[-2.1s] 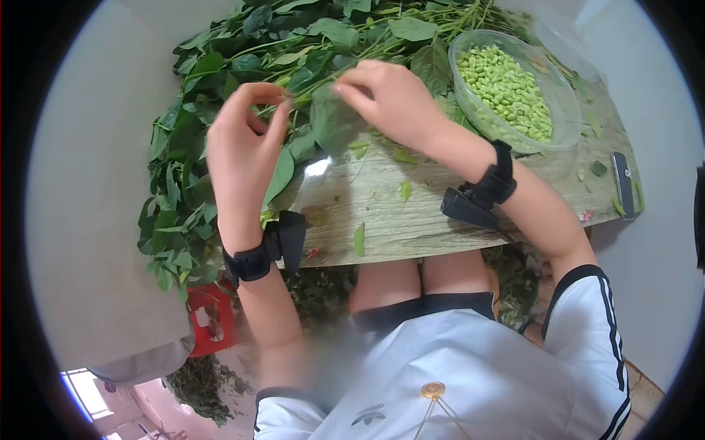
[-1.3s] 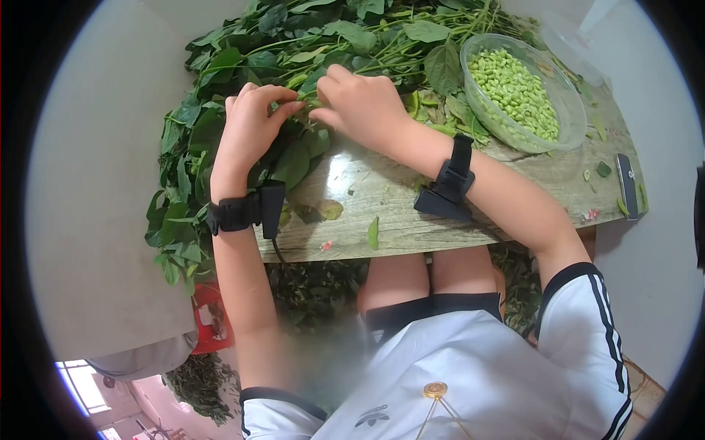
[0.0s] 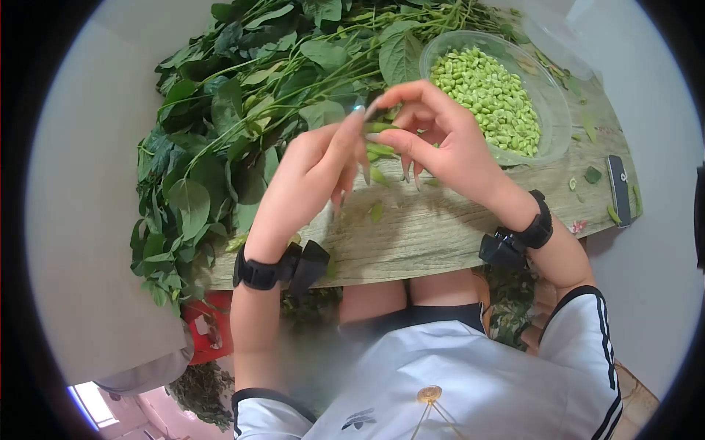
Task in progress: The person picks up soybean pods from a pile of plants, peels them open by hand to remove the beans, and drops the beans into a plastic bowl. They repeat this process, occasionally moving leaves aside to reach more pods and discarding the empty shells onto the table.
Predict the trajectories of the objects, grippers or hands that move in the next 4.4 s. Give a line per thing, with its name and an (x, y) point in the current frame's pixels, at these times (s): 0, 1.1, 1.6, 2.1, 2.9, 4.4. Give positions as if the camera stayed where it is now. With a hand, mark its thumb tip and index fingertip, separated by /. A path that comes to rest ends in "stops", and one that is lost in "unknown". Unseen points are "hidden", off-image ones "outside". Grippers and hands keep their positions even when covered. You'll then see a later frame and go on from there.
green soybean pod: (378, 128) (383, 155) (369, 151) (385, 149) (379, 153) (373, 151)
left hand: (355, 120)/(351, 155) (365, 132)/(379, 165) (365, 146)/(363, 188) (377, 150)/(361, 193) (365, 144)/(394, 169) (372, 155)/(376, 184)
right hand: (384, 141)/(380, 115) (380, 173)/(373, 119) (392, 158)/(383, 138) (381, 165)/(374, 118) (392, 168)/(388, 145) (386, 149)/(394, 162)

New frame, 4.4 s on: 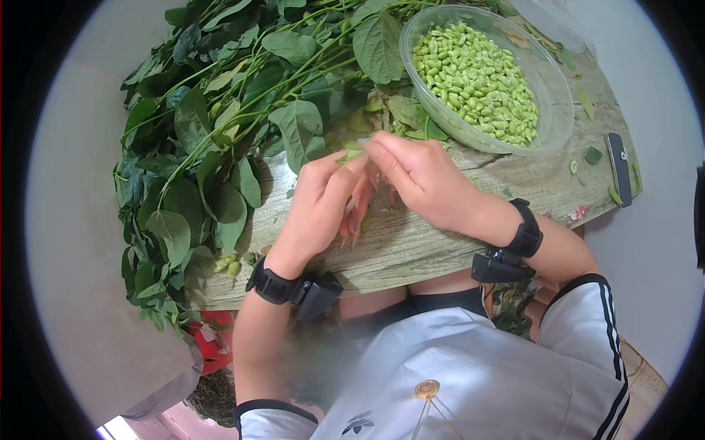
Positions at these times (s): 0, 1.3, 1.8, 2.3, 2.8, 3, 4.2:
green soybean pod: (354, 155) (347, 140) (326, 126) (379, 203) hidden hidden hidden
leafy soybean stalk: (259, 101) (259, 101) (259, 101) (259, 101) (247, 100) (240, 100) (231, 102)
left hand: (353, 161)/(361, 192) (340, 147)/(349, 163) (311, 134)/(327, 153) (354, 191)/(359, 254) (184, 155)/(155, 135) (196, 159)/(185, 143) (209, 125)/(199, 131)
right hand: (368, 153)/(379, 165) (373, 143)/(368, 150) (606, 138)/(554, 195) (373, 204)/(381, 195) (309, 99)/(335, 46) (241, 161)/(251, 135) (234, 218)/(255, 206)

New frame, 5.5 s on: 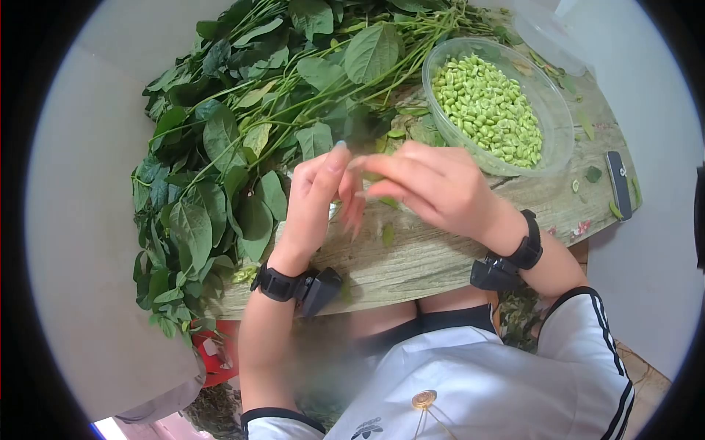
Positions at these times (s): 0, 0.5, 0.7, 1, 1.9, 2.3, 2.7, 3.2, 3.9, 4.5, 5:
green soybean pod: (368, 174) (370, 169) (367, 161) (362, 160) (365, 171) (367, 167) (366, 166) (352, 217) (372, 158) hidden hidden
left hand: (333, 144)/(342, 198) (352, 148)/(368, 198) (345, 149)/(360, 193) (344, 147)/(363, 189) (352, 147)/(359, 175) (357, 148)/(364, 172) (353, 146)/(364, 180) (302, 128)/(324, 177) (363, 160)/(376, 196) (296, 133)/(286, 114) (287, 143)/(282, 119)
right hand: (380, 194)/(380, 168) (374, 183)/(384, 143) (378, 168)/(385, 140) (380, 172)/(376, 157) (378, 158)/(383, 195) (365, 186)/(380, 209) (365, 188)/(379, 212) (360, 214)/(379, 234) (373, 159)/(381, 194) (431, 213)/(444, 240) (296, 129)/(315, 118)

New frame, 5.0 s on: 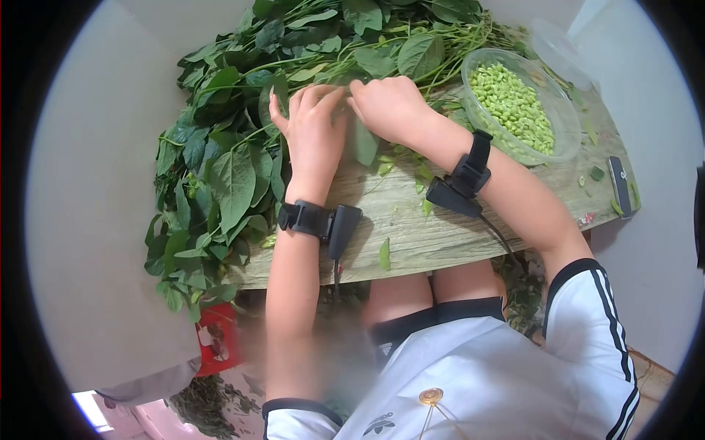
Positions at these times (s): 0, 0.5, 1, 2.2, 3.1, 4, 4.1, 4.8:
green soybean pod: hidden hidden (423, 123) (424, 139) (423, 139) (426, 135) (424, 135) (428, 144)
leafy soybean stalk: (325, 93) (317, 99) (345, 94) stops
left hand: (341, 114)/(341, 92) (330, 112)/(331, 107) (406, 119)/(405, 142) (413, 131)/(426, 167) (407, 116)/(402, 170) (416, 126)/(426, 157) (416, 135)/(418, 161) (419, 153)/(416, 153)
right hand: (351, 103)/(367, 97) (337, 137)/(355, 136) (432, 112)/(437, 138) (425, 148)/(436, 156) (431, 144)/(438, 141) (433, 136)/(434, 171) (434, 134)/(437, 172) (436, 133)/(436, 159)

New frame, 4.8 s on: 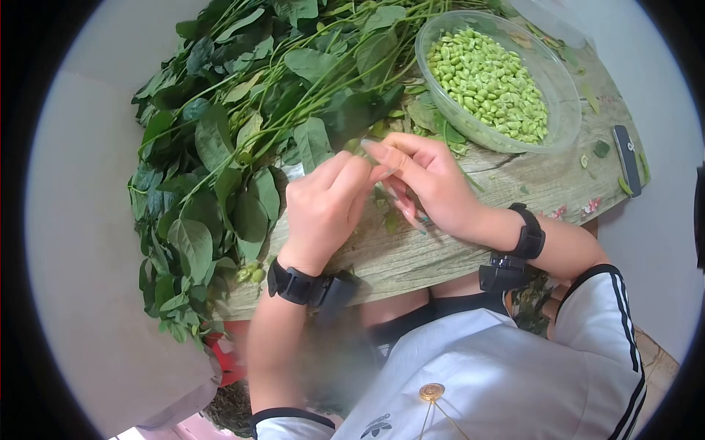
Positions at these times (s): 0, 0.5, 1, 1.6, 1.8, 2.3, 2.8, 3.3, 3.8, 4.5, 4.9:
left hand: (366, 170)/(361, 173) (382, 175)/(383, 167) (377, 167)/(391, 155) (373, 166)/(390, 166) (379, 170)/(388, 167) (391, 173)/(386, 164) (299, 122)/(289, 115) (284, 131)/(278, 120) (279, 132)/(274, 120) (274, 126)/(270, 117) (270, 126)/(266, 117)
right hand: (376, 150)/(382, 181) (382, 133)/(404, 152) (493, 55)/(503, 80) (572, 203)/(538, 228) (615, 250)/(580, 272) (528, 250)/(457, 246) (323, 115)/(312, 102) (314, 108)/(303, 94) (302, 119)/(289, 91) (328, 102)/(322, 86) (308, 113)/(300, 102)

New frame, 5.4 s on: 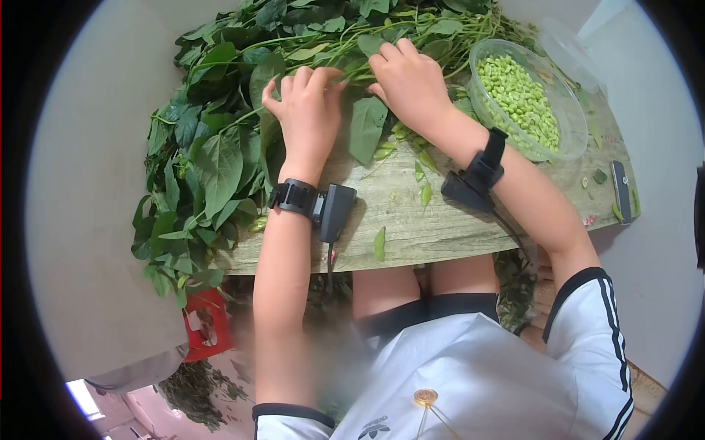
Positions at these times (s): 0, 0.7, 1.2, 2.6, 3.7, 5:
green soybean pod: hidden (352, 97) (445, 105) hidden hidden hidden
leafy soybean stalk: (333, 79) (324, 86) (327, 82) (327, 82) (286, 93) (371, 51)
left hand: (340, 87)/(337, 77) (336, 95)/(338, 80) (429, 85)/(432, 142) (426, 107)/(416, 114) (275, 95)/(272, 89) (459, 82)/(463, 108)
right hand: (379, 78)/(379, 70) (364, 107)/(381, 103) (452, 113)/(457, 98) (369, 30)/(361, 27) (294, 84)/(291, 77) (473, 79)/(460, 57)

